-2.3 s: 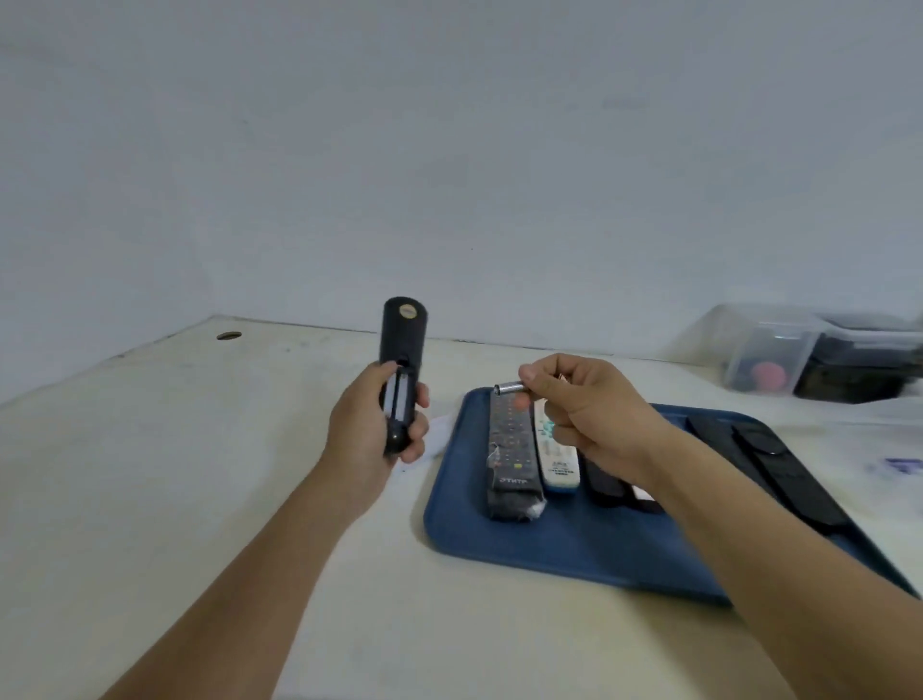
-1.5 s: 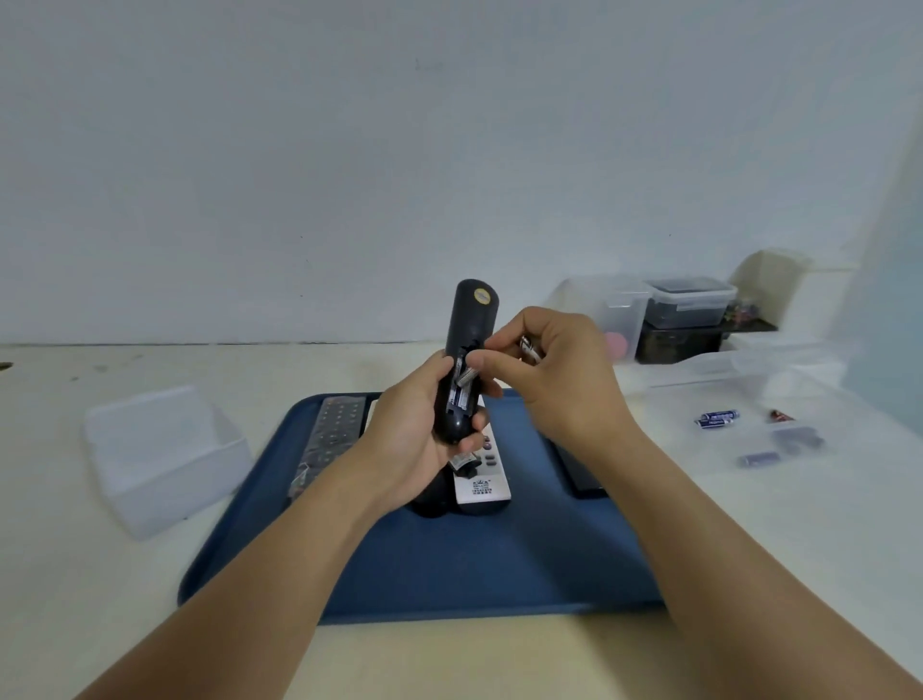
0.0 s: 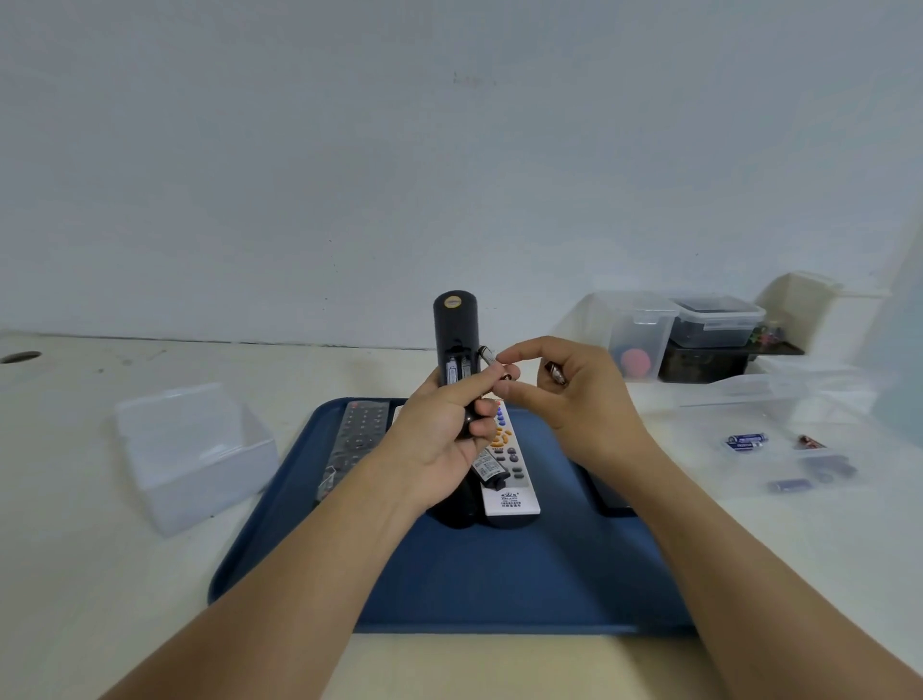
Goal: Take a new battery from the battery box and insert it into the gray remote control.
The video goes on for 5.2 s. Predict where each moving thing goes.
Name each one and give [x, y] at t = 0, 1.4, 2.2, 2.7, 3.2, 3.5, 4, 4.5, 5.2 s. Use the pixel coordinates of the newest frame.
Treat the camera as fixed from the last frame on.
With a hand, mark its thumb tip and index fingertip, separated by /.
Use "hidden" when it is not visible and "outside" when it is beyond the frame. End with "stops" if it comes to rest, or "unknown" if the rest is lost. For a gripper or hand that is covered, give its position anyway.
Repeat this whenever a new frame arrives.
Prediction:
gray remote with rounded black back: [459, 364] [493, 370] [457, 358] [470, 347] [482, 364] [460, 364] [457, 356] [480, 364] [426, 348]
battery cover with white label: [490, 469] [490, 469] [490, 469] [490, 469] [490, 469] [490, 469] [490, 469] [490, 469] [476, 456]
silver and blue battery: [490, 359] [486, 390] [460, 378] [472, 386] [465, 381] [461, 377] [455, 372] [474, 383] [423, 355]
silver and blue battery: [555, 372] [539, 387] [539, 382] [538, 380] [503, 383] [488, 379] [464, 372] [484, 383] [431, 354]
left hand: [504, 374]/[501, 367] [486, 363]/[521, 378] [457, 349]/[482, 359] [469, 356]/[491, 360] [480, 366]/[495, 374] [459, 364]/[485, 365] [449, 359]/[478, 360] [467, 365]/[497, 366] [432, 363]/[442, 344]
right hand: [499, 377]/[502, 362] [489, 372]/[486, 368] [484, 375]/[454, 359] [521, 351]/[512, 340] [482, 388]/[485, 389] [462, 388]/[456, 403] [460, 395]/[460, 402] [478, 396]/[474, 371] [468, 456]/[488, 437]

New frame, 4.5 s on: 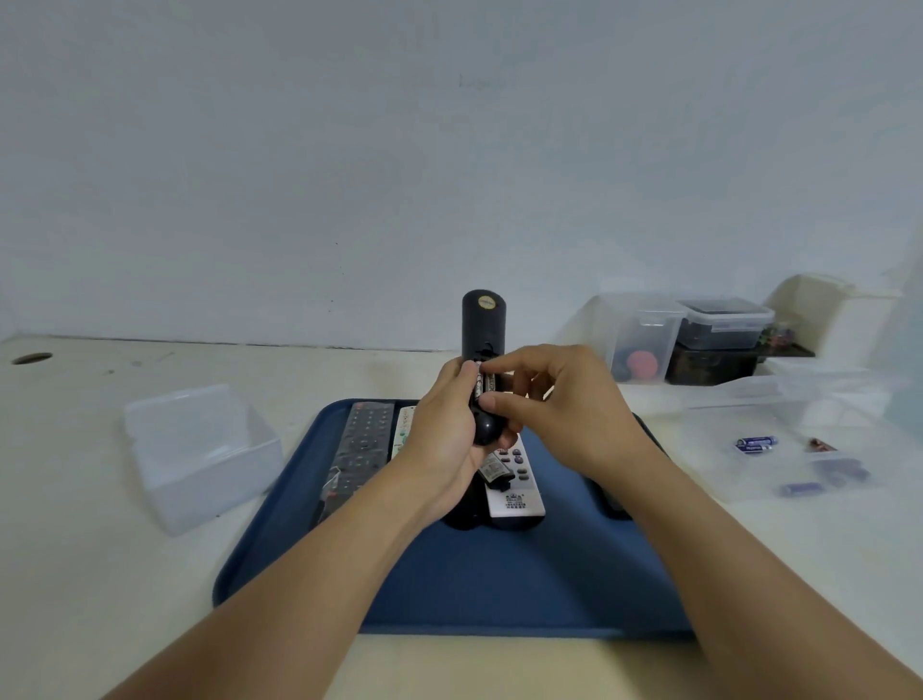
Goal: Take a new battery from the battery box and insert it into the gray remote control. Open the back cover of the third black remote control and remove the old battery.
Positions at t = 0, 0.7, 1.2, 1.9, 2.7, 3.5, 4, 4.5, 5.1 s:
gray remote with rounded black back: [485, 365] [430, 350] [439, 353] [459, 339] [501, 376] [532, 349] [555, 466] [563, 468] [575, 470]
battery cover with white label: [496, 472] [481, 457] [478, 368] [501, 350] [499, 394] [508, 376] hidden hidden hidden
silver and blue battery: [479, 384] [428, 357] [439, 368] [462, 365] hidden hidden hidden hidden hidden
silver and blue battery: [489, 384] [436, 355] [452, 367] [472, 364] hidden hidden hidden hidden hidden
white remote with colorful buttons and black back: [509, 469] [509, 469] [509, 469] [509, 469] [509, 469] [509, 469] [509, 469] [509, 469] [515, 447]
left hand: [472, 366]/[502, 367] [437, 364]/[447, 345] [430, 351]/[453, 348] [457, 342]/[476, 325] [492, 375]/[525, 366] [501, 367]/[529, 389] [472, 441]/[470, 416] [471, 440]/[467, 419] [472, 438]/[475, 411]
right hand: [483, 397]/[479, 372] [473, 457]/[493, 438] [486, 383]/[496, 376] [519, 359]/[516, 339] [491, 386]/[488, 353] [525, 342]/[507, 354] [519, 448]/[576, 435] [455, 507]/[520, 472] [517, 466]/[538, 470]

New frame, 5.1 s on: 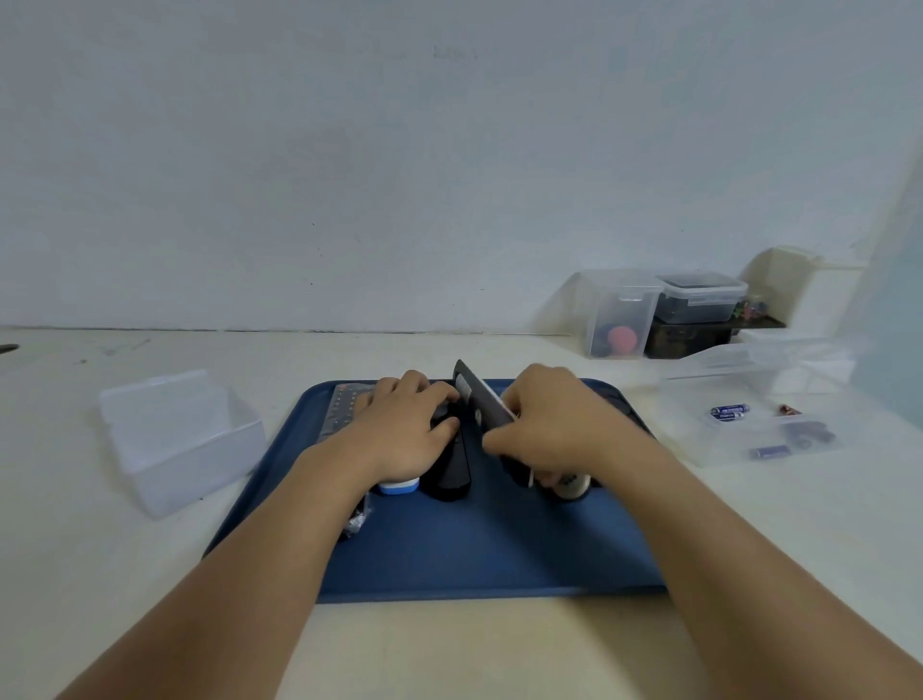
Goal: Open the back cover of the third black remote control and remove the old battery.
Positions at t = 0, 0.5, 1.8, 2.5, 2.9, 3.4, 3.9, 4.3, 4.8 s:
white remote with colorful buttons and black back: [493, 414] [501, 325] [468, 408] [479, 419] [482, 421] [477, 419] [462, 407] [434, 315] [456, 337]
plain black battery cover: hidden [569, 326] [572, 428] hidden hidden hidden [577, 431] stops
blue battery: hidden hidden [496, 337] [508, 350] [506, 340] [503, 327] [507, 340] [511, 350] [515, 364]
blue battery: hidden hidden [483, 334] [499, 348] [502, 351] [505, 354] [508, 357] [460, 348] [455, 401]
left hand: [455, 415]/[458, 389] [445, 311]/[517, 343] [488, 349]/[491, 378] [508, 364]/[511, 384] [507, 355]/[502, 390] [501, 351]/[503, 376] [479, 339]/[515, 394] [449, 316]/[453, 311] [438, 324]/[480, 343]
right hand: [499, 438]/[520, 441] [539, 315]/[532, 313] [563, 408]/[584, 396] [512, 325]/[516, 323] [510, 328]/[498, 323] [497, 331]/[501, 317] [502, 329]/[516, 364] [464, 346]/[468, 410] [458, 377]/[474, 372]

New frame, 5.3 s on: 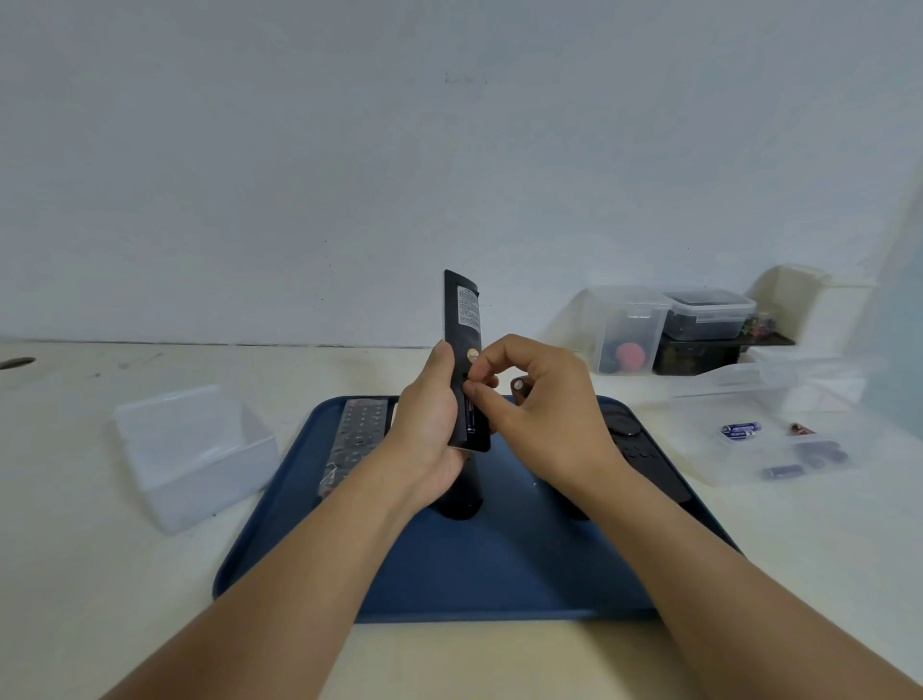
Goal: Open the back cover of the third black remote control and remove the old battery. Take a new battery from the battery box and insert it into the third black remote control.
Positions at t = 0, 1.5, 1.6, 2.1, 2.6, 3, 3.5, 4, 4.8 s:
white remote with colorful buttons and black back: [466, 361] [518, 392] [518, 398] [512, 392] [202, 341] [16, 408] [89, 424] [84, 424] [54, 442]
blue battery: [519, 387] [794, 448] [821, 437] hidden hidden hidden hidden hidden hidden
blue battery: [472, 419] [825, 453] [863, 446] hidden hidden hidden hidden hidden hidden
small translucent white battery box: [196, 456] [196, 456] [196, 456] [196, 456] [196, 439] [197, 427] [205, 420] [204, 419] [208, 434]
left hand: [444, 343]/[488, 356] [500, 370]/[542, 390] [503, 376]/[547, 398] [497, 368]/[541, 391] [246, 349]/[251, 334] [112, 412]/[76, 419] [135, 418]/[127, 432] [135, 418]/[121, 436] [135, 437]/[93, 450]
right hand: [473, 385]/[472, 383] [787, 412]/[778, 411] [860, 394]/[816, 407] outside/[835, 369] [328, 459]/[288, 420] [249, 488]/[237, 501] [227, 472]/[202, 416] [249, 454]/[232, 449] [236, 438]/[212, 418]

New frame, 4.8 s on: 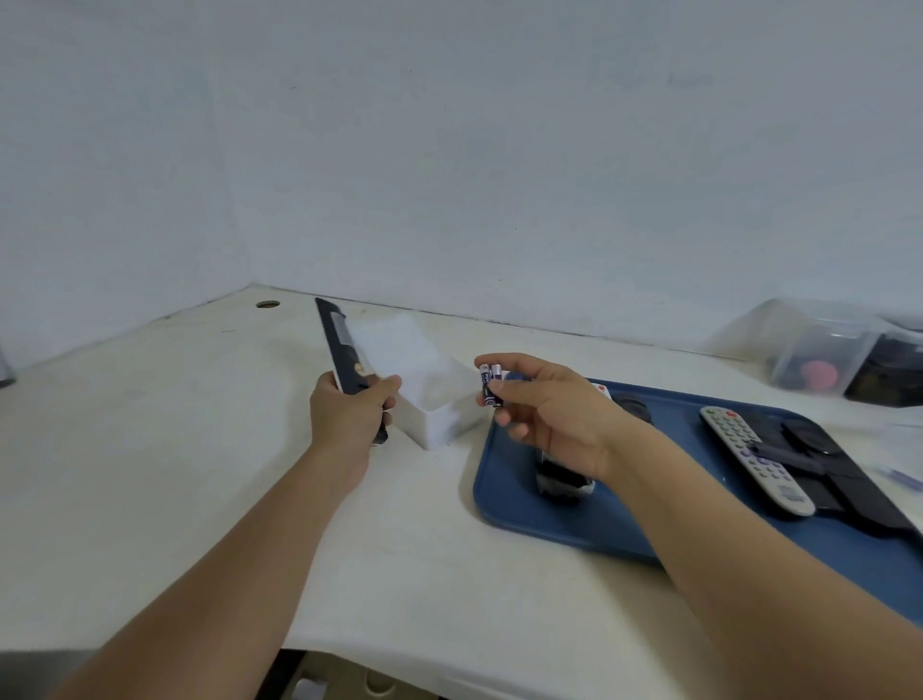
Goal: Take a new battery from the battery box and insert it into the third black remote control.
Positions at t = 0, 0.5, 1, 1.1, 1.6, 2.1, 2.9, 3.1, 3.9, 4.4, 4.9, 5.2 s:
white remote with colorful buttons and black back: [349, 368] [531, 340] [657, 342] [652, 342] [667, 346] [656, 347] [660, 348] [668, 344] [653, 339] [688, 359] stops
small translucent white battery box: [423, 381] [407, 395] stops
blue battery: [487, 385] [606, 355] [691, 370] [679, 374] [674, 372] [678, 381] [658, 390] [670, 385] [658, 367] [685, 386] stops
blue battery: [498, 382] [622, 348] [712, 356] [703, 357] hidden hidden [704, 367] [706, 362] [676, 371] [697, 388] stops
left hand: [397, 374]/[368, 379] [529, 325]/[565, 339] [648, 335]/[692, 355] [643, 334]/[688, 356] [671, 342]/[695, 358] [677, 357]/[686, 363] [673, 359]/[683, 353] [690, 378]/[692, 345] [676, 376]/[690, 338] [716, 388]/[718, 364] [709, 396]/[713, 360] [707, 395]/[712, 360]
right hand: [490, 388]/[471, 369] [609, 351]/[602, 335] [700, 362]/[705, 350] [692, 365]/[696, 357] [670, 382]/[667, 369] [667, 391]/[667, 377] [713, 349]/[710, 347] [715, 348]/[718, 349] [677, 392]/[678, 381] [726, 368]/[725, 357] [805, 472]/[781, 430] [797, 475]/[776, 441]

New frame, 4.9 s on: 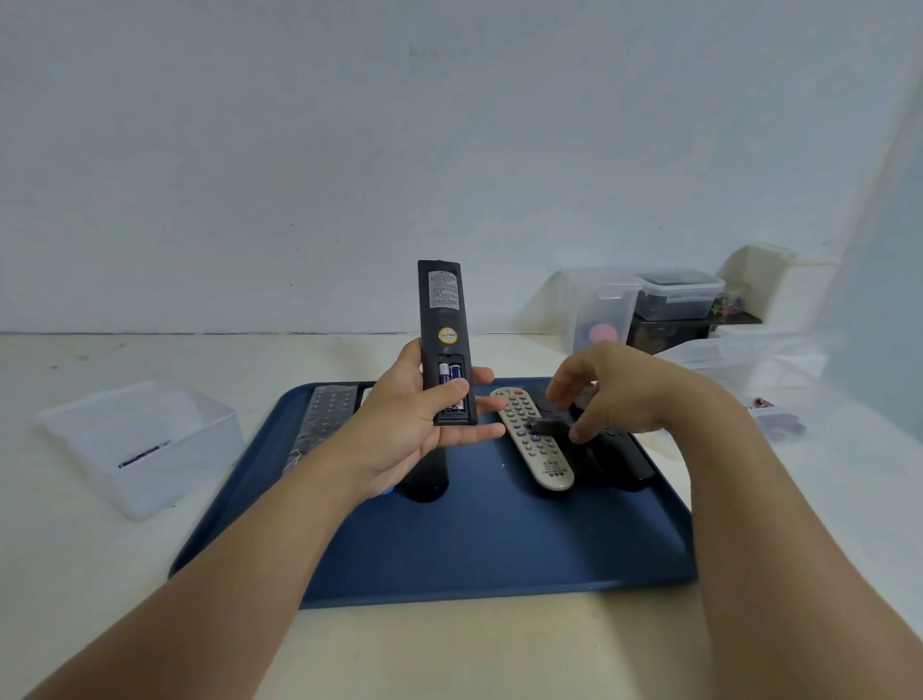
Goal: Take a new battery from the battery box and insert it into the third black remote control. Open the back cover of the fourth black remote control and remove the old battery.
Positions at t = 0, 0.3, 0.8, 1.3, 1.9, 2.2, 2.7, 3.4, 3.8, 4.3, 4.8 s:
white remote with colorful buttons and black back: [447, 342] [444, 339] [405, 329] [400, 332] [405, 336] [418, 343] [416, 341] [479, 383] [469, 435] [450, 389] [450, 389]
plain black battery cover: [554, 427] [553, 427] [443, 361] [425, 369] [419, 376] [425, 382] [426, 383] hidden hidden hidden hidden
blue battery: [446, 384] [443, 382] [428, 375] hidden hidden hidden hidden hidden hidden hidden hidden
blue battery: [457, 384] [456, 382] [438, 378] hidden hidden hidden hidden hidden hidden hidden hidden
slim black remote with round pad: [424, 473] [424, 473] [424, 473] [424, 473] [424, 473] [424, 473] [424, 473] [424, 473] [424, 473] [404, 449] [441, 361]
left hand: [467, 383]/[471, 343] [464, 381]/[469, 342] [401, 317]/[434, 329] [390, 331]/[435, 340] [391, 325]/[443, 332] [399, 334]/[439, 344] [412, 341]/[437, 341] [454, 416]/[477, 383] [395, 404]/[399, 397] [375, 401]/[394, 390] [361, 369]/[376, 356]
right hand: [572, 440]/[550, 402] [567, 445]/[549, 414] [455, 376]/[460, 365] [433, 384]/[433, 372] [433, 411]/[420, 372] [437, 415]/[422, 368] [433, 419]/[423, 371] [485, 372]/[481, 390] [480, 439]/[486, 422] [390, 495]/[413, 450] [482, 337]/[480, 358]

